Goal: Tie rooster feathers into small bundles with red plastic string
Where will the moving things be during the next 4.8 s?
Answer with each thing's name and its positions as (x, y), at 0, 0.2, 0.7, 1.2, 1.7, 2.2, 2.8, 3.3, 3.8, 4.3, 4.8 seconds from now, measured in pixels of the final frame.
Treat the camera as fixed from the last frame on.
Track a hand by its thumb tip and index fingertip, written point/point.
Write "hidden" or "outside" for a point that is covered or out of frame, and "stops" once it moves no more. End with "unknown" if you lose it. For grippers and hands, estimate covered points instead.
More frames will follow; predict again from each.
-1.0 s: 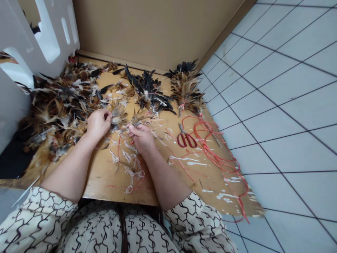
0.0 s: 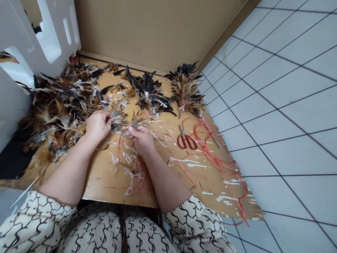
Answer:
left hand: (111, 119)/(112, 120) (111, 122)/(112, 123) (110, 112)/(109, 114) (132, 124)/(126, 127) (135, 128)/(129, 132) (131, 127)/(129, 130) (127, 123)/(125, 123) (130, 123)/(128, 126) (132, 123)/(130, 126) (135, 126)/(130, 132) (139, 128)/(129, 136)

